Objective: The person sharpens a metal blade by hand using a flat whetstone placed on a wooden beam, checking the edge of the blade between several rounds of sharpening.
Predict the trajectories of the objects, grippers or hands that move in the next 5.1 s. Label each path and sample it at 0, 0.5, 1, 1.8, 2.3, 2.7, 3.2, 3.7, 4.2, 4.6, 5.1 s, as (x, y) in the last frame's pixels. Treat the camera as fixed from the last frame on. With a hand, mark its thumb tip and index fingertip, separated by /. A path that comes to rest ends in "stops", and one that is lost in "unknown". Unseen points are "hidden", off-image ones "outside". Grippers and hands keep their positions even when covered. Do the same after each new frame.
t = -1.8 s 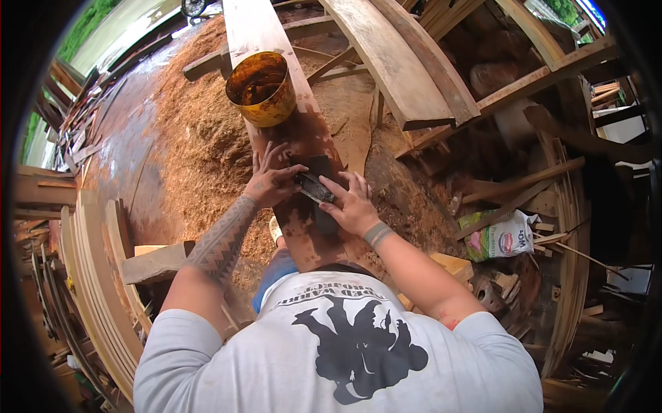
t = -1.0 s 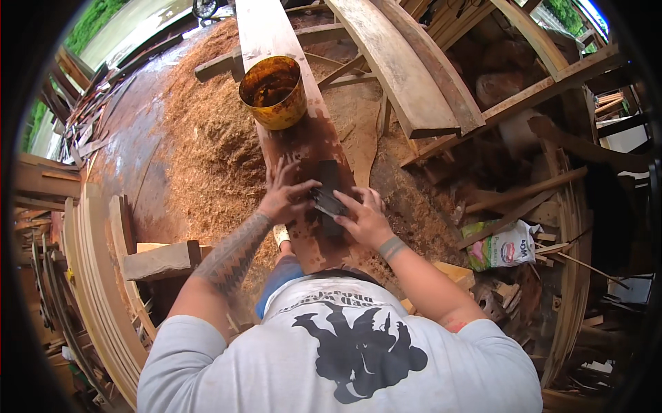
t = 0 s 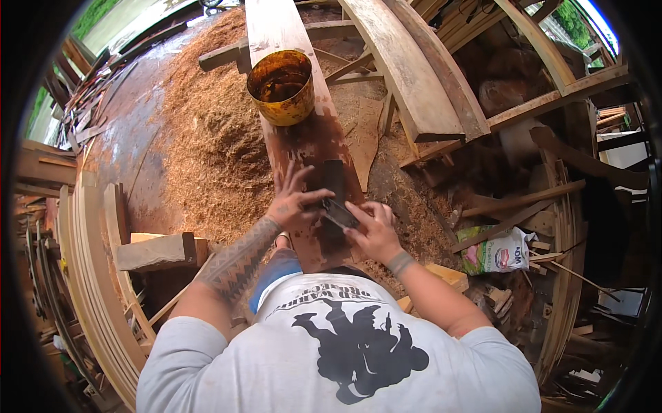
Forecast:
metal blade clamped in sharpening holder: (339, 214) (326, 190) (347, 214) (367, 225) (364, 238) (363, 243) (360, 243) (355, 239) (359, 233) (359, 231) (356, 228)
left hand: (322, 215)/(330, 197) (311, 192)/(316, 174) (319, 176)/(326, 201) (356, 236)/(361, 197) (362, 245)/(371, 214) (368, 257)/(370, 216) (363, 256)/(367, 218) (357, 251)/(362, 216) (366, 261)/(364, 212) (361, 258)/(362, 206) (366, 271)/(359, 207)
right hand: (347, 233)/(348, 206) (333, 206)/(336, 184) (368, 216)/(345, 219) (399, 237)/(352, 220) (395, 251)/(351, 240) (389, 260)/(347, 231) (389, 256)/(345, 238) (388, 258)/(344, 229) (392, 248)/(345, 223) (389, 245)/(347, 223) (382, 241)/(346, 217)

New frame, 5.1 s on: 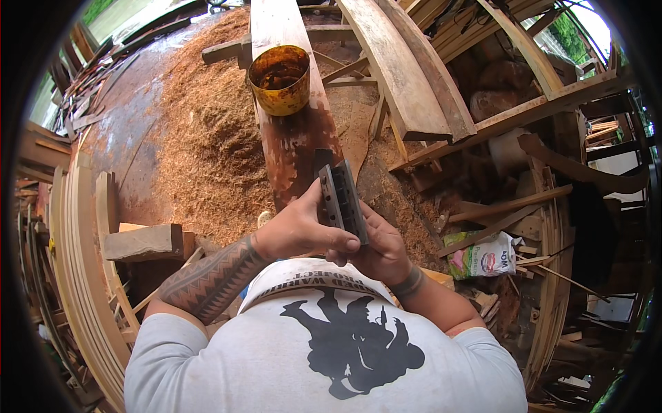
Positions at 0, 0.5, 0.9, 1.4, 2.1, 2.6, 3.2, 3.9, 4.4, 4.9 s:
metal blade clamped in sharpening holder: (343, 203) (344, 204) (347, 201) (354, 189) (350, 197) (349, 199) (345, 215) (345, 219) (345, 222) (338, 227)
left hand: (352, 242)/(347, 186) (349, 246)/(348, 186) (340, 238)/(345, 182) (335, 239)/(367, 225) (339, 237)/(359, 225) (338, 237)/(353, 219) (338, 239)/(366, 218) (334, 248)/(371, 224) (333, 249)/(365, 227) (329, 240)/(349, 200)
right hand: (368, 215)/(335, 194) (368, 214)/(336, 193) (374, 212)/(334, 195) (372, 203)/(340, 201) (366, 207)/(334, 204) (366, 211)/(333, 209) (361, 212)/(327, 212) (360, 213)/(326, 214) (360, 215)/(323, 212) (363, 216)/(317, 211)

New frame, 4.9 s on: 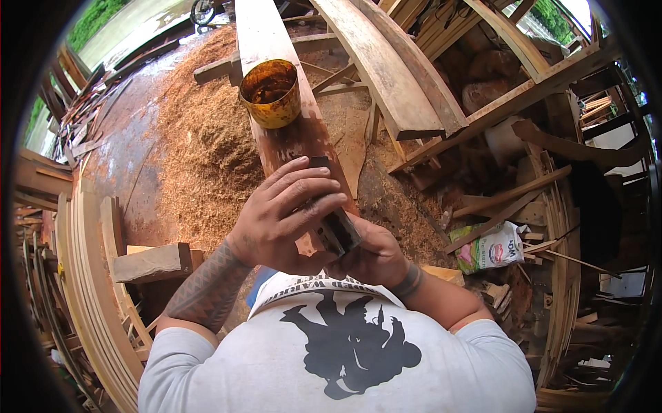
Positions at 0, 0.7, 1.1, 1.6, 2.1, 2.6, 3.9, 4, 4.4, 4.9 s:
metal blade clamped in sharpening holder: (335, 227) (332, 222) (327, 220) (321, 211) (274, 81) hidden (333, 175) stops
left hand: (327, 240)/(342, 199) (334, 246)/(335, 193) (320, 175)/(330, 186) (313, 178)/(320, 184) (253, 188)/(261, 189) (331, 235)/(335, 209) (315, 188)/(313, 160) (317, 187)/(317, 158) (321, 182)/(321, 153) (324, 187)/(322, 154)
right hand: (358, 215)/(314, 214) (354, 210)/(313, 210) (349, 219)/(313, 207) (341, 198)/(303, 201) (278, 83)/(287, 81) (267, 86)/(269, 84) (338, 185)/(341, 169) (339, 186)/(343, 168) (343, 195)/(344, 166) (341, 187)/(333, 160)

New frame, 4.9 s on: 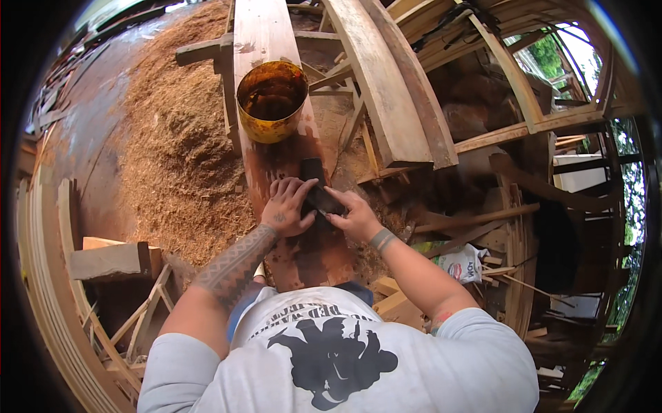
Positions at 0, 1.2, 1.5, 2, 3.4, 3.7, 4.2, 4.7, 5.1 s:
metal blade clamped in sharpening holder: (325, 200) (313, 207) (318, 212) (306, 196) (302, 193) (306, 199) (305, 206) (310, 215) (307, 197)
left hand: (312, 215)/(316, 180) (311, 217)/(312, 194) (314, 221)/(313, 197) (302, 206)/(302, 183) (302, 208)/(305, 189) (306, 213)/(309, 194) (307, 218)/(309, 199) (308, 223)/(314, 203) (307, 210)/(312, 190)
right hand: (331, 218)/(326, 188) (325, 221)/(319, 191) (325, 225)/(320, 194) (313, 211)/(307, 181) (314, 212)/(311, 188) (315, 214)/(313, 190) (316, 223)/(315, 196) (319, 229)/(316, 206) (315, 217)/(313, 192)

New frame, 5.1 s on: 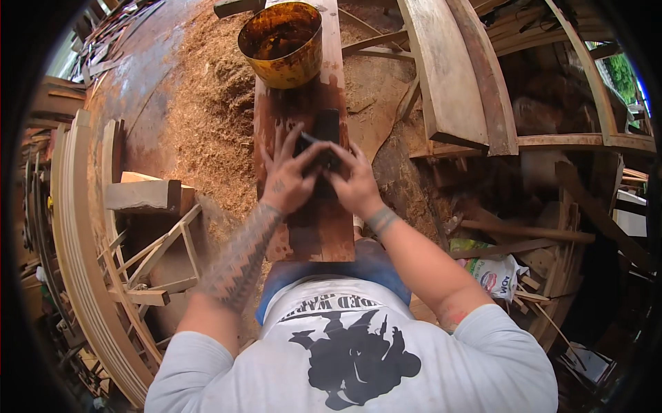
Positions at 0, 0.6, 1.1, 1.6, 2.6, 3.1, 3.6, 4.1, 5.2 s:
metal blade clamped in sharpening holder: (320, 154) (321, 178) (314, 143) (320, 179) (316, 179) (313, 148) (313, 154) (324, 181) (320, 169)
left hand: (318, 169)/(326, 146) (319, 193)/(327, 171) (314, 163)/(322, 141) (320, 193)/(327, 173) (317, 189)/(321, 167) (314, 165)/(320, 141) (315, 169)/(320, 147) (325, 196)/(332, 174) (319, 187)/(325, 166)
right hand: (327, 178)/(328, 149) (332, 196)/(334, 167) (325, 168)/(328, 139) (332, 193)/(332, 163) (329, 191)/(329, 162) (324, 167)/(326, 139) (326, 172)/(326, 144) (337, 197)/(337, 169) (333, 188)/(335, 159)

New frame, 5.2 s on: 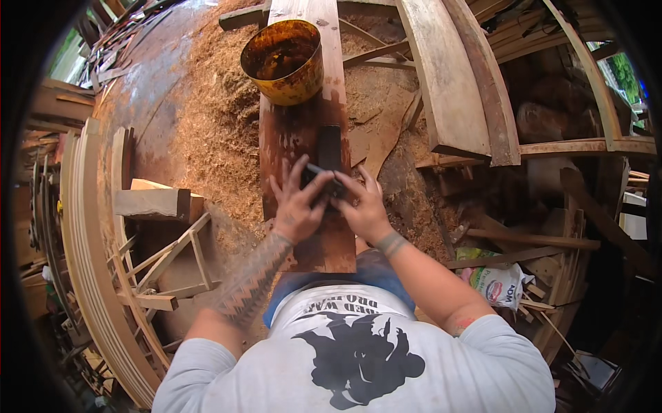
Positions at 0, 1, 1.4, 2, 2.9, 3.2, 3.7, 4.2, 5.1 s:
metal blade clamped in sharpening holder: (325, 183) (317, 163) (317, 160) (330, 191) (331, 179) (326, 190) (325, 196) (326, 202) (322, 201)
left hand: (324, 199)/(330, 179) (318, 177)/(323, 155) (319, 175)/(324, 154) (331, 205)/(336, 185) (303, 155)/(316, 154) (326, 203)/(311, 150) (341, 239)/(277, 135) (344, 244)/(286, 147) (345, 237)/(294, 158)
right hand: (337, 201)/(339, 173) (328, 180)/(331, 154) (328, 179)/(333, 152) (340, 208)/(341, 180) (345, 175)/(340, 188) (353, 178)/(345, 204) (361, 191)/(321, 201) (368, 197)/(336, 234) (357, 201)/(316, 197)

